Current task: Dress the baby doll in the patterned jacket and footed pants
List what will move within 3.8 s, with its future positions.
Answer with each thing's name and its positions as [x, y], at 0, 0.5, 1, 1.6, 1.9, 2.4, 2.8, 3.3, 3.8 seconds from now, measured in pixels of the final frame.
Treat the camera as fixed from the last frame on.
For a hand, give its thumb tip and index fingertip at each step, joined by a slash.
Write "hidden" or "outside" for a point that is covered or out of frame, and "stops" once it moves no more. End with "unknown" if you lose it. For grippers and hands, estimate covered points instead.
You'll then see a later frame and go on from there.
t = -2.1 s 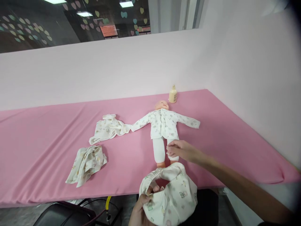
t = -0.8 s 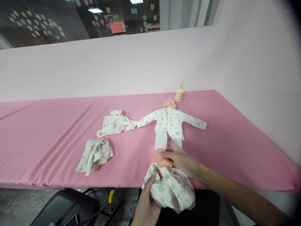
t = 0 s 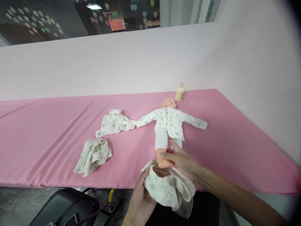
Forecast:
white patterned baby pants: [168, 187] [168, 189] [163, 179] [161, 171] [161, 172] [158, 171] [156, 171] [155, 173] [156, 175]
left hand: [152, 168]/[156, 163] [156, 171]/[159, 163] [155, 168]/[156, 157] [162, 162]/[162, 155] [160, 163]/[162, 157] [168, 170]/[164, 158] [167, 169]/[160, 157] [166, 170]/[159, 159] [168, 176]/[160, 164]
right hand: [162, 154]/[166, 140] [158, 160]/[165, 141] [166, 162]/[162, 149] [167, 181]/[163, 159] [169, 179]/[163, 159] [170, 180]/[162, 160] [169, 181]/[158, 163] [169, 179]/[158, 166] [167, 191]/[160, 174]

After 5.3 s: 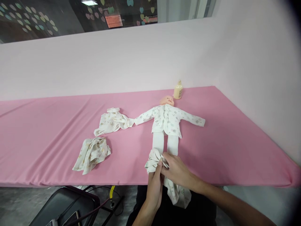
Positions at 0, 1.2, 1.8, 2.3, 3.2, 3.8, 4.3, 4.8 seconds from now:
white patterned baby pants: [159, 167] [166, 164] [160, 170] [166, 165] [163, 166] [160, 170] [149, 158] [150, 161]
left hand: [161, 161]/[162, 154] [158, 168]/[154, 162] [146, 160]/[142, 155] [148, 167]/[145, 161] [160, 148]/[156, 149] [165, 140]/[162, 140] [133, 180]/[132, 177] [130, 173]/[135, 176]
right hand: [164, 167]/[165, 166] [166, 156]/[164, 153] [173, 179]/[163, 169] [173, 150]/[172, 153] [170, 150]/[166, 149] [164, 184]/[160, 179] [152, 149]/[152, 160] [158, 160]/[154, 162]

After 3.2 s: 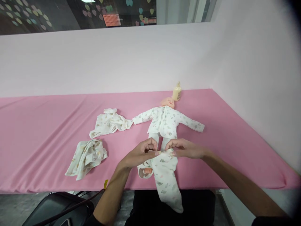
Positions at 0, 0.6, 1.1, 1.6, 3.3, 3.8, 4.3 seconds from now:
white patterned baby pants: [164, 171] [160, 175] [149, 162] [150, 165] [157, 172] [157, 171] [160, 172]
left hand: [161, 152]/[156, 153] [166, 143]/[162, 143] [131, 186]/[130, 182] [129, 178]/[134, 181] [138, 193]/[141, 179] [147, 188]/[149, 174] [160, 191]/[158, 170]
right hand: [171, 154]/[167, 152] [164, 190]/[160, 185] [152, 152]/[152, 165] [158, 165]/[153, 167] unknown

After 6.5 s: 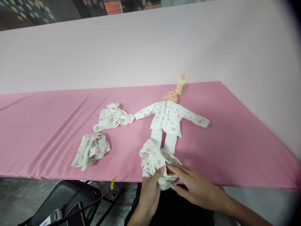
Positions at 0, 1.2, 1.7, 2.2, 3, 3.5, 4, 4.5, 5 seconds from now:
white patterned baby pants: [158, 162] [157, 166] [157, 166] [160, 170] [159, 161] [157, 158] [154, 157] [155, 157] [157, 157]
left hand: [163, 166]/[160, 157] [150, 162]/[154, 158] [157, 166]/[157, 158] [158, 169]/[160, 160] [164, 165]/[157, 154] [166, 159]/[163, 148] [163, 157]/[167, 151] [163, 161]/[164, 151] [167, 160]/[165, 149]
right hand: [175, 187]/[165, 168] [169, 149]/[168, 156] [177, 144]/[176, 154] [171, 149]/[171, 153] [168, 154]/[171, 149] [169, 160]/[169, 151] [170, 174]/[164, 170] [167, 183]/[160, 172] [168, 168]/[164, 164]

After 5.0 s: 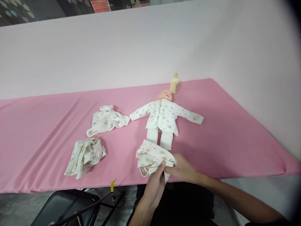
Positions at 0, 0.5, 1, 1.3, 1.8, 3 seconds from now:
white patterned baby pants: [155, 158] [156, 155] [156, 154] [157, 153] [157, 154] [161, 150]
left hand: [165, 160]/[163, 149] [170, 166]/[171, 162] [167, 169]/[167, 164] [167, 166]/[165, 160] [156, 173]/[155, 165] [149, 156]/[150, 134]
right hand: [167, 168]/[162, 164] [169, 162]/[171, 159] [172, 158]/[169, 152] [172, 157]/[172, 151] [173, 159]/[174, 153] [175, 152]/[173, 144]

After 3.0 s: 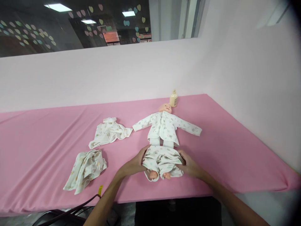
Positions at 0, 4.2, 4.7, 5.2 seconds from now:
left hand: [151, 168]/[152, 145] [153, 114]/[161, 115] [157, 119]/[159, 118] [155, 119]/[155, 118]
right hand: [177, 164]/[174, 155] [158, 119]/[156, 111] [166, 120]/[166, 115] [180, 135]/[178, 133]

